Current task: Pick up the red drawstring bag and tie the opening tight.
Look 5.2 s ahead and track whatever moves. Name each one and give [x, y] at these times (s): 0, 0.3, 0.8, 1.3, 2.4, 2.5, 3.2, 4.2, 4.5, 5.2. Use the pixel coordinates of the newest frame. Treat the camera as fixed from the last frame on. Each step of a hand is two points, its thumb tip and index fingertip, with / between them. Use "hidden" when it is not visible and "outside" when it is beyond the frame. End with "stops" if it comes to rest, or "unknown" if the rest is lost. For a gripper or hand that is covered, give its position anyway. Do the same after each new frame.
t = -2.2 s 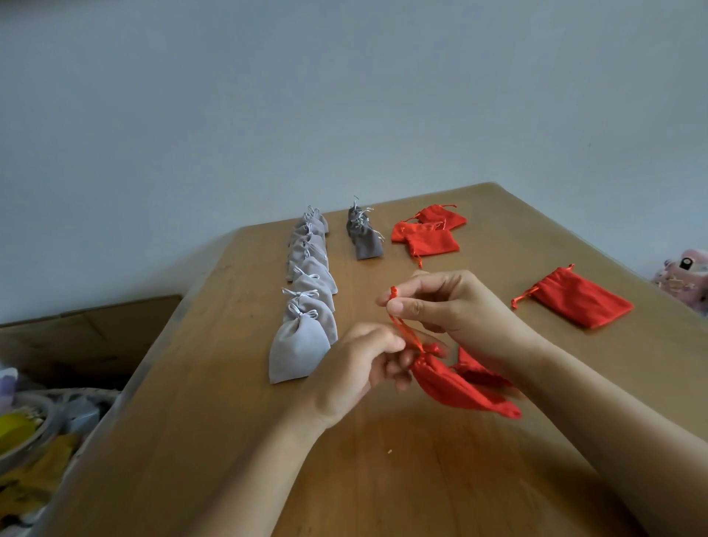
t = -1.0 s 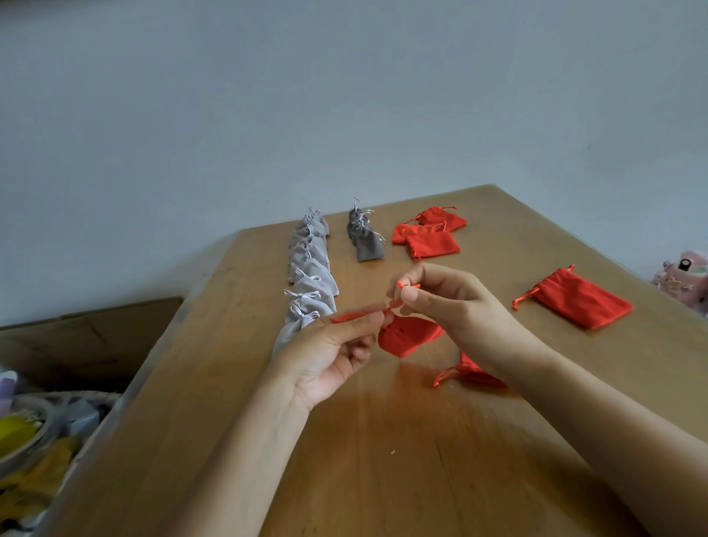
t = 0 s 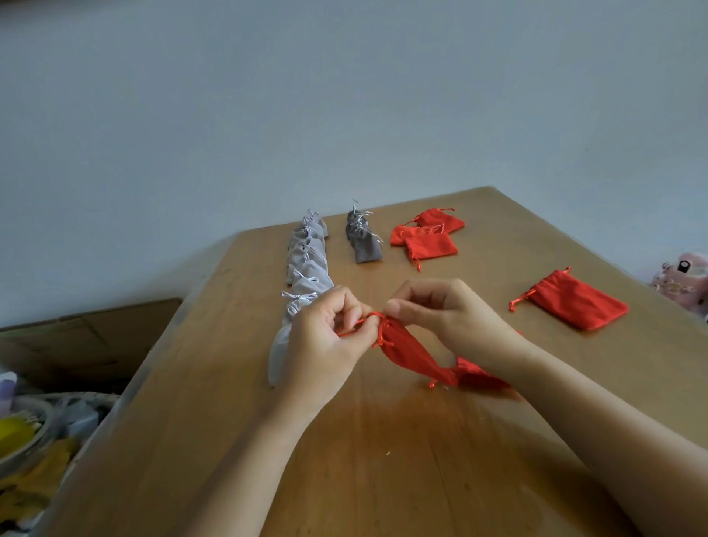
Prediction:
red drawstring bag: [409, 350] [399, 369] [391, 371] [394, 341] [405, 325] [402, 323] [400, 354] [387, 361] [388, 371] [386, 381]
left hand: [370, 317]/[344, 330] [384, 314]/[378, 327] [387, 317]/[388, 311] [402, 340]/[393, 353] [398, 323]/[392, 335] [398, 324]/[393, 335] [365, 314]/[375, 298] [374, 341]/[366, 342] [382, 341]/[370, 349] [378, 344]/[362, 357]
right hand: [385, 308]/[386, 320] [397, 324]/[390, 326] [398, 328]/[395, 327] [405, 316]/[404, 320] [404, 300]/[405, 300] [407, 300]/[406, 299] [388, 322]/[387, 319] [377, 327]/[374, 329] [375, 324]/[368, 319] [373, 331]/[366, 327]

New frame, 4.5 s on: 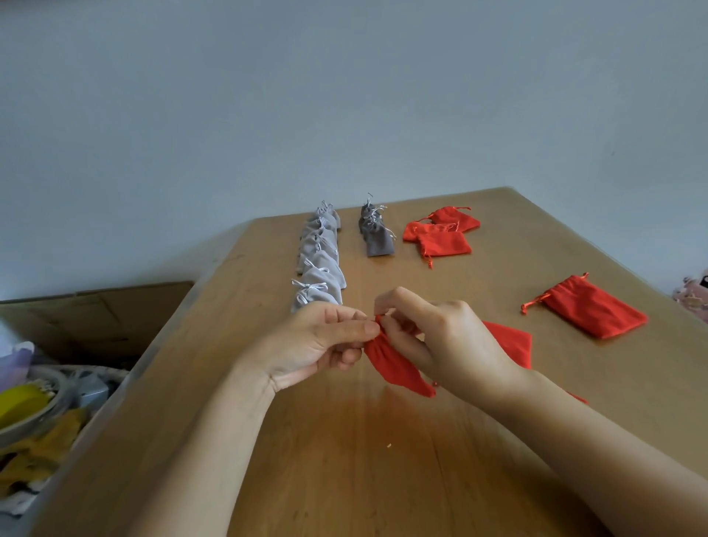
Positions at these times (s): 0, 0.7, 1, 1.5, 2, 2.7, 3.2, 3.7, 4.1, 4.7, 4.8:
red drawstring bag: [394, 363] [392, 373] [402, 386] [405, 365] [378, 287] [393, 334] [413, 329] [427, 348] [447, 357] stops
left hand: [390, 333]/[377, 341] [386, 336]/[369, 348] [396, 367]/[379, 363] [391, 320]/[375, 342] [372, 298]/[374, 318] [391, 317]/[371, 324] [384, 322]/[372, 328] [392, 324]/[393, 324] [403, 316]/[395, 325] [397, 327]/[393, 330] [398, 326]/[395, 329]
right hand: [384, 316]/[377, 311] [382, 323]/[375, 319] [381, 342]/[373, 346] [386, 316]/[382, 318] [385, 316]/[376, 310] [389, 313]/[378, 311] [381, 326]/[378, 320] [387, 326]/[389, 321] [395, 330]/[400, 333] [394, 336]/[394, 338] [392, 338]/[393, 339]

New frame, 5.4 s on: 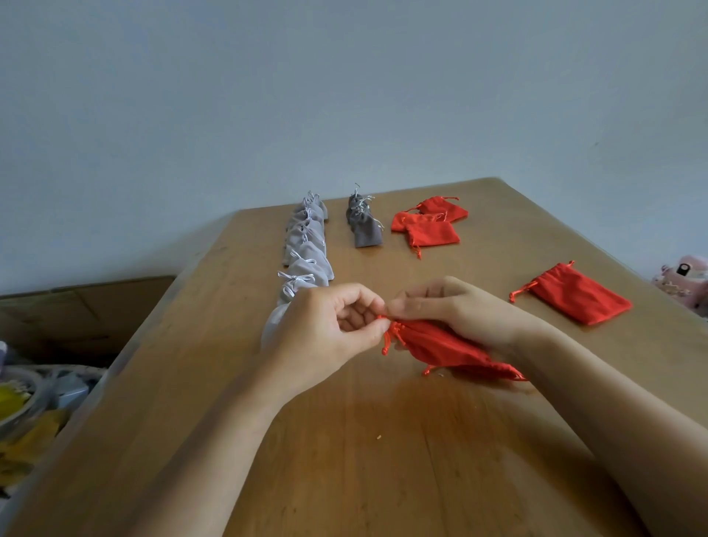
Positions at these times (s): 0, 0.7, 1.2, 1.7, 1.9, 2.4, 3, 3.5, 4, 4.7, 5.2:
red drawstring bag: [438, 344] [452, 364] [413, 390] [419, 393] [419, 385] [386, 365] [381, 354] [383, 333] [376, 346] [412, 330] [355, 216]
left hand: [388, 324]/[392, 320] [403, 318]/[404, 311] [400, 314]/[395, 310] [399, 324]/[394, 328] [401, 323]/[392, 328] [394, 287]/[388, 307] [387, 286]/[385, 301] [385, 275]/[380, 289] [376, 283]/[374, 296] [396, 310]/[392, 304] [339, 198]/[337, 198]
right hand: [388, 310]/[387, 333] [399, 320]/[390, 319] [397, 327]/[398, 325] [414, 331]/[411, 329] [413, 322]/[409, 317] [397, 304]/[407, 301] [398, 299]/[426, 286] [385, 284]/[385, 279] [391, 302]/[394, 304] [405, 279]/[409, 277] [441, 225]/[435, 208]

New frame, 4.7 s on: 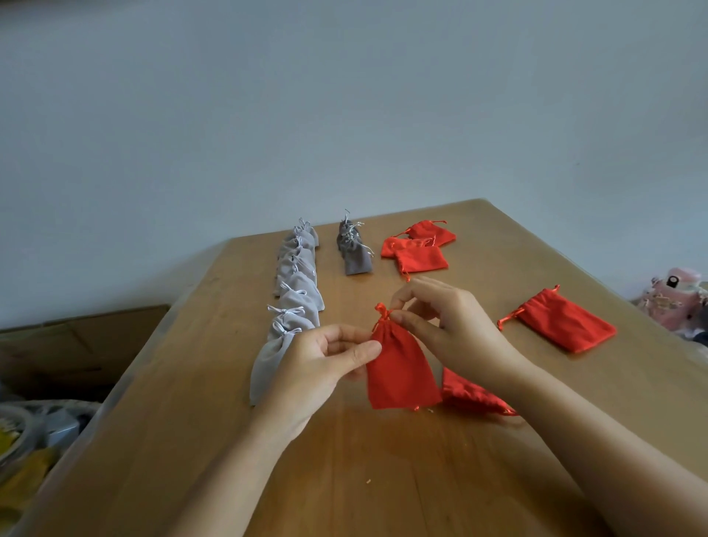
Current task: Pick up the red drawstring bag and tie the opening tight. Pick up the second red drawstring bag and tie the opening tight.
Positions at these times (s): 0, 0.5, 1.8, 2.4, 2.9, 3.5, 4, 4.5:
red drawstring bag: [398, 368] [340, 254] [391, 231] stops
red drawstring bag: [431, 231] [431, 231] [476, 252] [494, 212] [447, 254] [404, 304] [394, 295] [390, 353]
left hand: [381, 348]/[378, 341] [324, 235]/[322, 236] [380, 225]/[381, 226] [454, 268]/[447, 269] [409, 223]/[429, 233] [356, 279]/[371, 276] [349, 298]/[349, 299] [388, 313]/[386, 347]
right hand: [391, 315]/[394, 313] [427, 255]/[421, 237] [459, 233]/[487, 234] [498, 208]/[500, 189] [454, 248]/[450, 226] [435, 241]/[399, 248] [452, 255]/[452, 278] [395, 308]/[400, 337]

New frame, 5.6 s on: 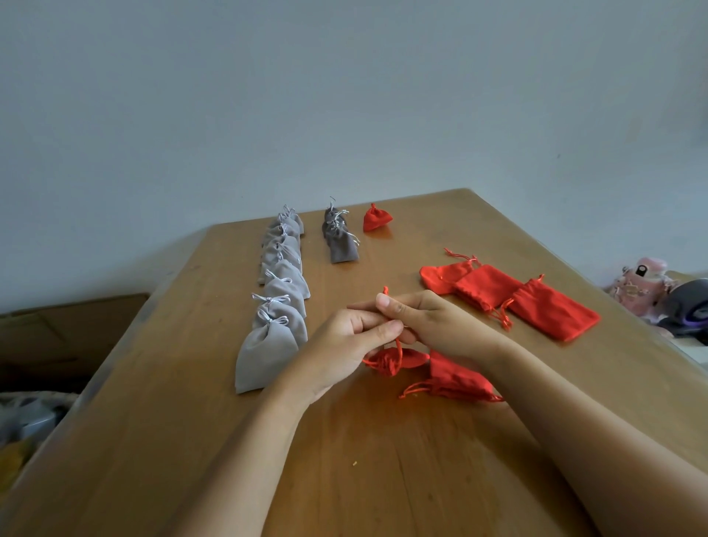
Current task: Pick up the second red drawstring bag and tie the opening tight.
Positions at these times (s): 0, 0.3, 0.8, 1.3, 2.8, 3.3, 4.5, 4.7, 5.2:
red drawstring bag: [396, 360] [397, 347] [394, 356] [390, 337] [384, 315] [401, 350] [391, 342] [381, 325] [401, 359]
left hand: [403, 321]/[418, 339] [387, 310]/[402, 331] [373, 304]/[395, 321] [371, 310]/[382, 302] [370, 292]/[368, 296] [383, 300]/[376, 309] [361, 283]/[362, 294] [366, 297]/[366, 284] [382, 311]/[388, 321]
right hand: [374, 296]/[372, 338] [378, 311]/[379, 323] [388, 288]/[385, 287] [386, 315]/[381, 309] [382, 301]/[382, 304] [398, 291]/[397, 288] [398, 297]/[388, 289] [392, 294]/[383, 292] [389, 289]/[377, 293]

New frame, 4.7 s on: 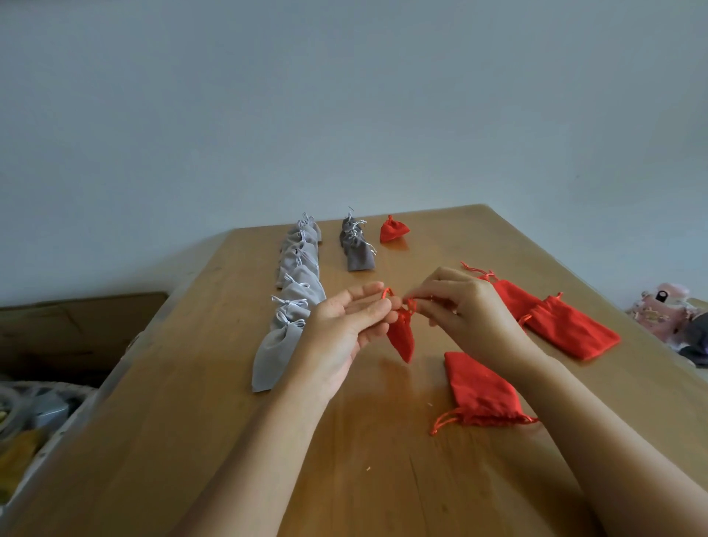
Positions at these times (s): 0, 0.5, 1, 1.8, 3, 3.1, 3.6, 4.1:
red drawstring bag: [400, 332] [420, 367] [412, 350] [414, 338] [422, 345] [421, 345] [407, 320] [415, 332]
left hand: [388, 304]/[388, 291] [402, 319]/[409, 328] [395, 314]/[400, 314] [390, 310]/[397, 304] [385, 301]/[395, 296] [387, 302]/[401, 293] [410, 302]/[402, 278] [396, 281]/[408, 270]
right hand: [413, 303]/[404, 300] [410, 297]/[398, 300] [394, 314]/[394, 297] [402, 306]/[402, 303] [412, 305]/[411, 308] [413, 302]/[411, 306] [417, 292]/[414, 296] [416, 287]/[412, 286]

